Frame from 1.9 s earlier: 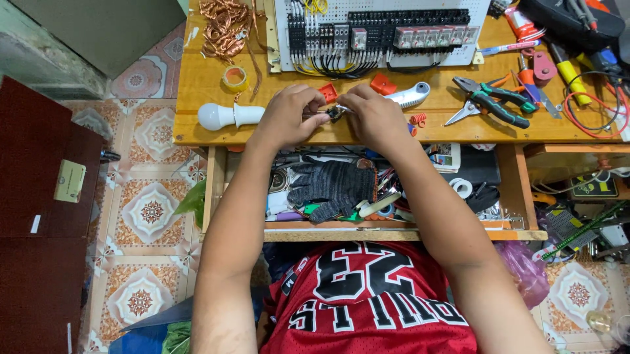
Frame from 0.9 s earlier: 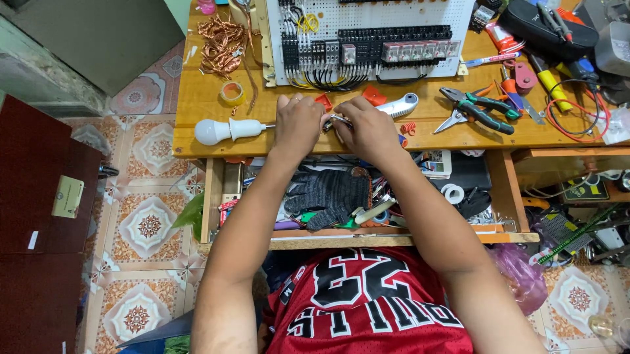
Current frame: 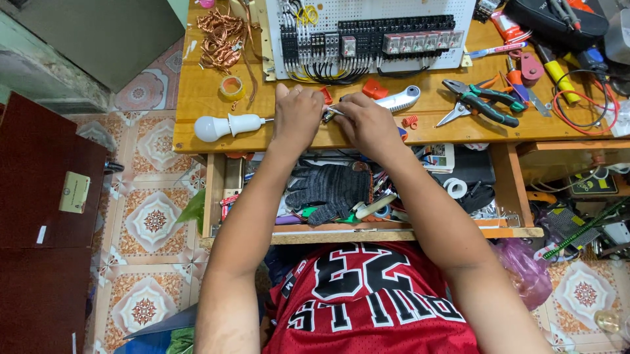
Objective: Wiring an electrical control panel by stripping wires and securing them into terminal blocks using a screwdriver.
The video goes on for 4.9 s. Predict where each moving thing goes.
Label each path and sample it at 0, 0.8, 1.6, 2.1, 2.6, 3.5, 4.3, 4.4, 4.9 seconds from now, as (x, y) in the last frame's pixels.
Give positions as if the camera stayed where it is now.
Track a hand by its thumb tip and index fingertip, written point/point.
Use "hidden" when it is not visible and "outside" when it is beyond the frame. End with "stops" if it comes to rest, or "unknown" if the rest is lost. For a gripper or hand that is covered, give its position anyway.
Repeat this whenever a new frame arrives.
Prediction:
blue and orange handled screwdriver: (402, 134) hidden hidden (413, 138) (417, 122) (423, 127) stops
small brass plug terminal: (328, 111) (328, 95) (339, 108) (344, 110) (348, 107) (344, 109) stops
left hand: (328, 104)/(319, 103) (324, 95)/(329, 90) (334, 100)/(339, 96) (338, 99)/(343, 98) (344, 106)/(344, 101) (337, 103)/(340, 98) (341, 106)/(343, 104) stops
right hand: (338, 117)/(336, 110) (344, 112)/(336, 106) (349, 112)/(348, 109) (348, 111)/(357, 109) (352, 112)/(360, 111) (357, 109)/(352, 107) stops

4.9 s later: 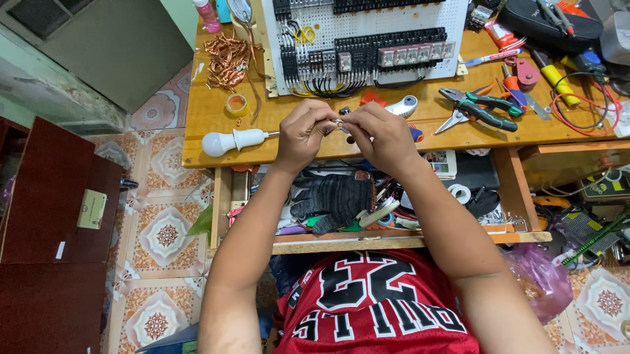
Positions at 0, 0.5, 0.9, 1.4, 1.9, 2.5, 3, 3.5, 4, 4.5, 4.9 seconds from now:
right hand: (348, 121)/(346, 120) (345, 122)/(349, 121) (345, 123)/(357, 124) (341, 127)/(352, 121) (342, 127)/(351, 124) (344, 130)/(353, 126) (343, 130)/(352, 130) (343, 126)/(342, 120) (345, 127)/(344, 124) (346, 126)/(347, 123) (341, 132)/(342, 126)

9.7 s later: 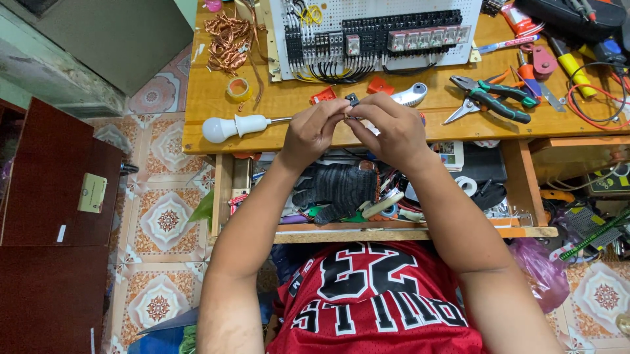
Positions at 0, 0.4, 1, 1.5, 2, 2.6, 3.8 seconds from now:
small brass plug terminal: (345, 115) (347, 115) (345, 115) (345, 115) (347, 115) (347, 112) (333, 118)
left hand: (347, 111)/(351, 101) (345, 111)/(351, 99) (346, 112)/(350, 101) (346, 111)/(351, 101) (347, 112)/(351, 101) (346, 115)/(350, 95) (325, 119)/(324, 117)
right hand: (350, 117)/(351, 113) (349, 120)/(351, 112) (352, 117)/(351, 115) (352, 118)/(352, 115) (351, 116)/(352, 116) (348, 117)/(349, 113) (366, 120)/(369, 111)

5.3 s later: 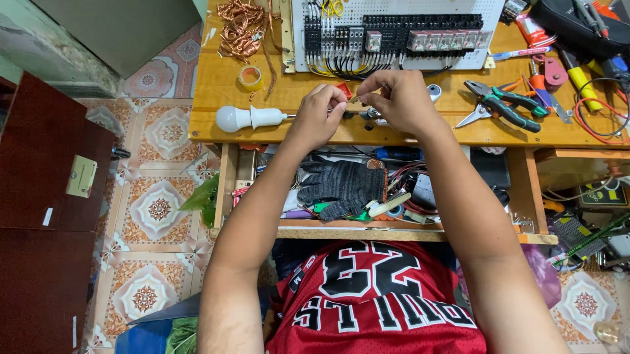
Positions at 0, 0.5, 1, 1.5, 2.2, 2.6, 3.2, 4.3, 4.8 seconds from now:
blue and orange handled screwdriver: hidden hidden hidden hidden (376, 162) (371, 161) (369, 160) (373, 163) (380, 175)
small brass plug terminal: (353, 99) (353, 99) (353, 99) (352, 99) (353, 113) (352, 115) stops
left hand: (343, 107)/(344, 104) (342, 105)/(342, 103) (344, 107)/(345, 104) (344, 105)/(346, 105) (344, 104)/(346, 106) (347, 110)/(350, 112) stops
right hand: (368, 101)/(362, 95) (366, 101)/(362, 93) (363, 102)/(360, 93) (363, 99)/(360, 90) (364, 126)/(362, 121) (355, 128)/(356, 119) (357, 127)/(356, 119) (353, 130)/(363, 120) (357, 122)/(354, 134)

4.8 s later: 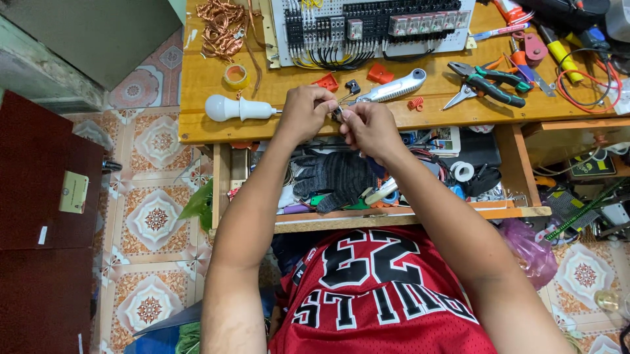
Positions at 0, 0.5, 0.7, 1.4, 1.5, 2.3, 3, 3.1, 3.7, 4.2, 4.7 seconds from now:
blue and orange handled screwdriver: (372, 162) (370, 160) (366, 155) (363, 153) (364, 153) (361, 152) hidden hidden hidden (360, 150) (359, 150)
right hand: (345, 112)/(342, 124) (344, 117)/(347, 124) (347, 113)/(344, 125) (344, 114)/(349, 116) (344, 119)/(353, 117) (346, 114)/(349, 123) (347, 115)/(344, 120) (349, 113)/(344, 118) (342, 119)/(348, 117) (348, 121)/(355, 121) (346, 123)/(353, 122)

